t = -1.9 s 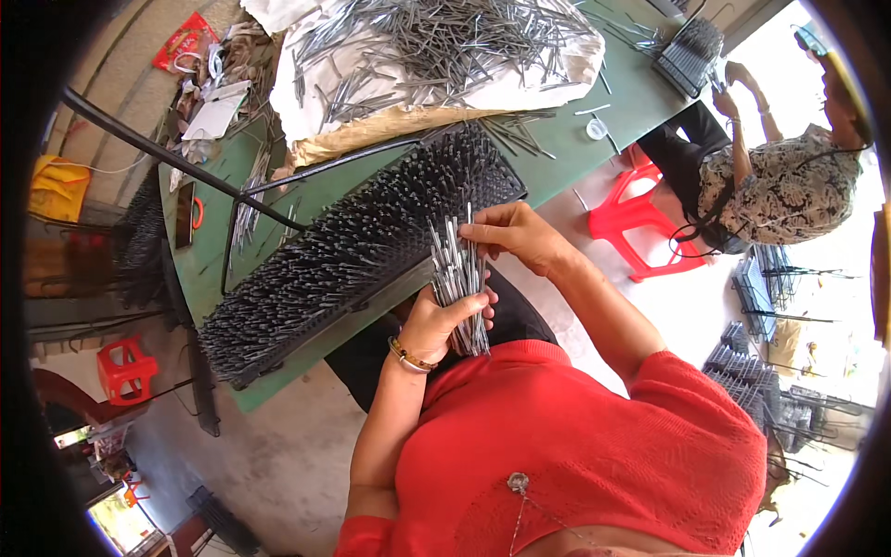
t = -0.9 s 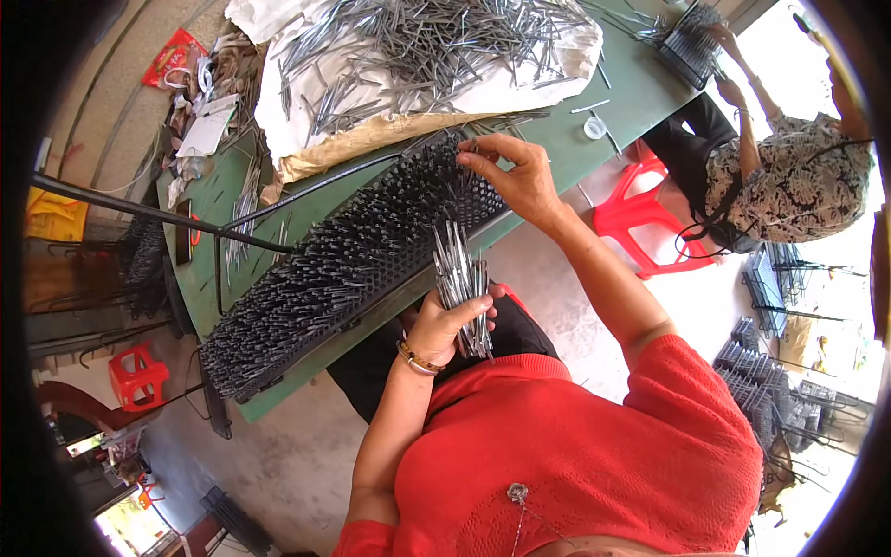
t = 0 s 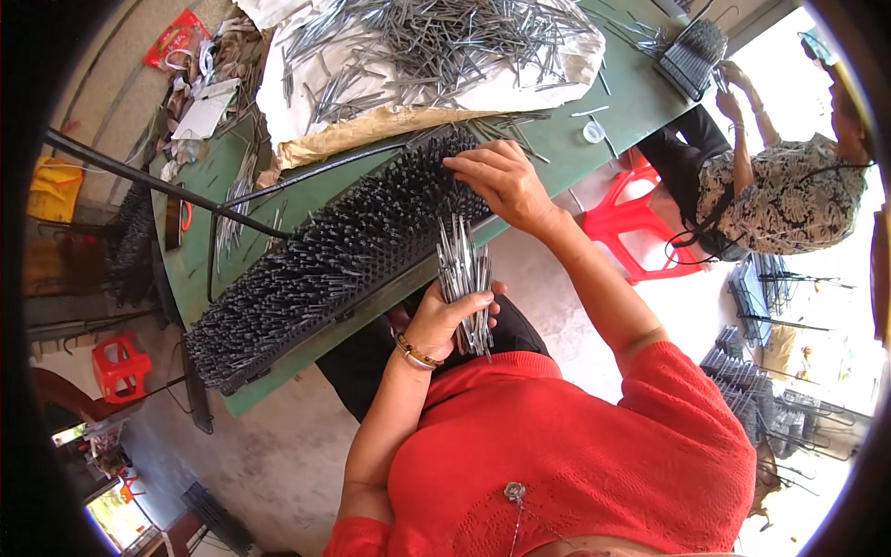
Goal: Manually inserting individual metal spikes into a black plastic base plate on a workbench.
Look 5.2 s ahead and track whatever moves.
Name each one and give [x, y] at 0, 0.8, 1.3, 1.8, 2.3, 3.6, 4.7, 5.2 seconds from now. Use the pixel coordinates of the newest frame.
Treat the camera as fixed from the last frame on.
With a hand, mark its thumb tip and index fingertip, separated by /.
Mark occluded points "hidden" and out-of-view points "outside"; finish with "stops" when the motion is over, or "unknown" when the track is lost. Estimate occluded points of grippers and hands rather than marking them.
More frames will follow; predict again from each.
bundle of metal spikes: [465, 285] [470, 286] [468, 287] [467, 286] [465, 288] [478, 272] [470, 297] [462, 313]
left hand: [488, 296]/[485, 277] [491, 296]/[490, 274] [489, 296]/[489, 277] [489, 298]/[488, 276] [485, 300]/[487, 278] [496, 289]/[500, 264] [492, 317]/[495, 294] [480, 335]/[489, 306]
right hand: [469, 181]/[451, 158] [473, 178]/[452, 160] [471, 178]/[438, 156] [493, 174]/[483, 146] [484, 173]/[489, 164] [491, 141]/[494, 131] [485, 200]/[470, 178] [495, 223]/[471, 206]

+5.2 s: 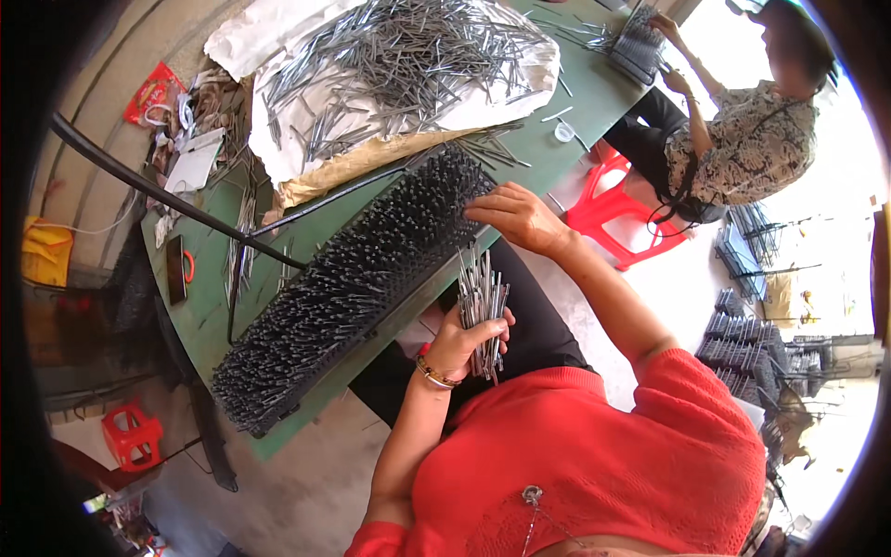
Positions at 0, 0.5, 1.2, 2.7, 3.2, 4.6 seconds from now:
left hand: [503, 325]/[504, 299] [499, 310]/[498, 290] [500, 300]/[495, 279] [509, 304]/[505, 281] unknown
right hand: [495, 224]/[473, 212] [480, 177]/[475, 167] [465, 191]/[451, 178] [485, 160]/[482, 149] [478, 166]/[477, 156] [473, 177]/[472, 158]

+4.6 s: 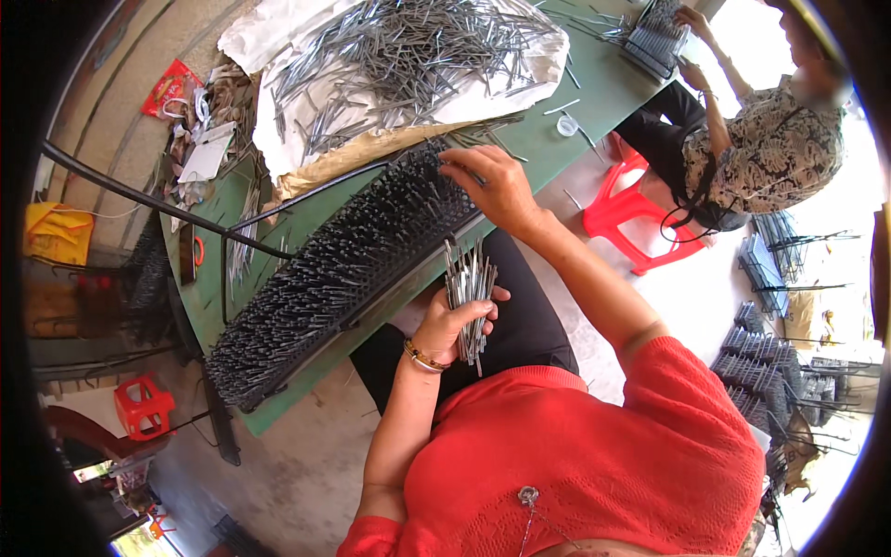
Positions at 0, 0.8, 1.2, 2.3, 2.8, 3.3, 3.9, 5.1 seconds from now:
right hand: [448, 173]/[447, 154] [437, 197]/[428, 184] [452, 231]/[454, 233] [461, 160]/[453, 152] [457, 170]/[450, 162] [455, 185]/[445, 166] [459, 210]/[459, 199] [451, 171]/[447, 163]

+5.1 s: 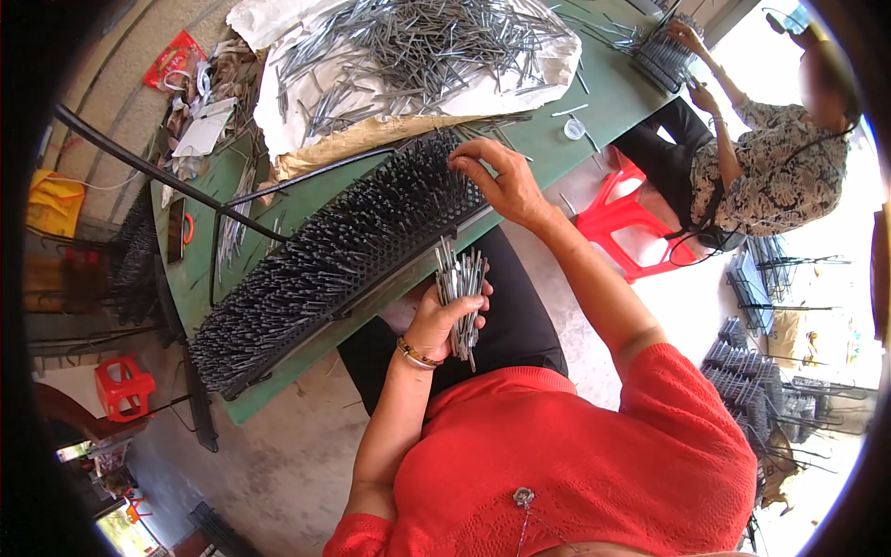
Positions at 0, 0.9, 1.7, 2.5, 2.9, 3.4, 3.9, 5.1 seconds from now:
bundle of metal spikes: [461, 295] hidden [480, 294] [481, 284] [478, 287] [480, 287] [481, 290] [473, 280]
few metal spikes: hidden hidden [474, 241] [481, 153] [475, 158] hidden hidden hidden
right hand: [461, 163]/[458, 155] [457, 191]/[447, 177] [473, 223]/[470, 231] [488, 133]/[487, 127] [479, 140]/[481, 131] [474, 168]/[478, 155] [457, 162]/[452, 151] [480, 229]/[484, 236]

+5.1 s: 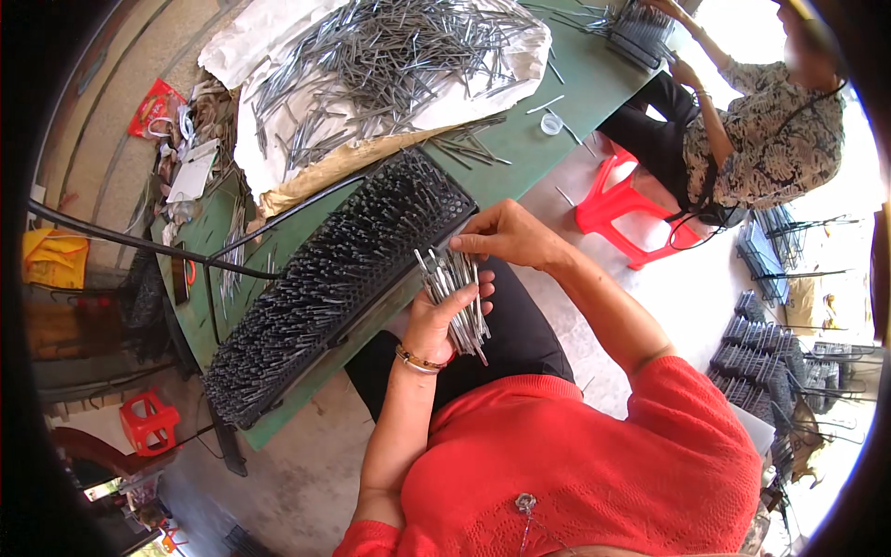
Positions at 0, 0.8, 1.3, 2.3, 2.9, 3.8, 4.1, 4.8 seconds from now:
bundle of metal spikes: [455, 298] [454, 305] [455, 306] [460, 306] [454, 300] [452, 304] [448, 304] [425, 326]
left hand: [472, 287]/[472, 263] [471, 295]/[471, 274] [471, 296]/[472, 275] [475, 296]/[477, 276] [471, 293]/[471, 267] [468, 298]/[467, 273] [462, 295]/[461, 274] [437, 312]/[439, 295]
right hand: [455, 246]/[462, 252] [451, 169]/[448, 157] [453, 172]/[445, 162] [449, 186]/[448, 176] [452, 252]/[453, 255] [446, 187]/[446, 177] [448, 192]/[448, 179] [430, 250]/[434, 252]

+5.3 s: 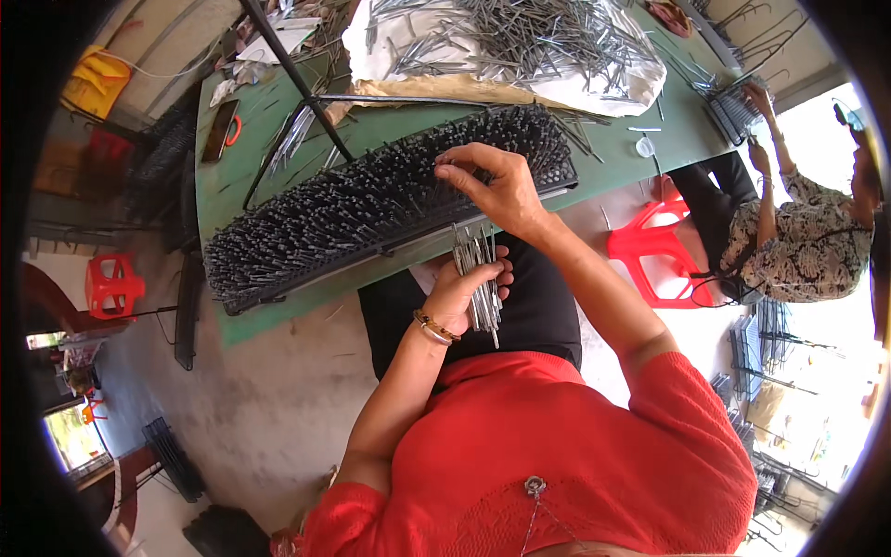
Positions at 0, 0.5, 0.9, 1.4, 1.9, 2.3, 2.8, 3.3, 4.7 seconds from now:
bundle of metal spikes: [479, 278] [474, 280] [456, 278] [463, 280] [463, 283] [462, 283] [461, 281] [463, 280] hidden
few metal spikes: hidden hidden hidden [487, 235] [459, 183] [454, 183] [454, 186] hidden hidden
left hand: [499, 265]/[503, 251] [493, 266]/[496, 255] [477, 264]/[483, 247] [477, 255]/[486, 241] [477, 264]/[484, 253] stops
right hand: [445, 174]/[444, 158] [428, 202]/[420, 187] [461, 203]/[468, 201] [479, 207]/[483, 215] [457, 166]/[463, 155] [454, 165]/[462, 151] [451, 174]/[455, 160] [451, 181]/[449, 168] [450, 192]/[440, 174]

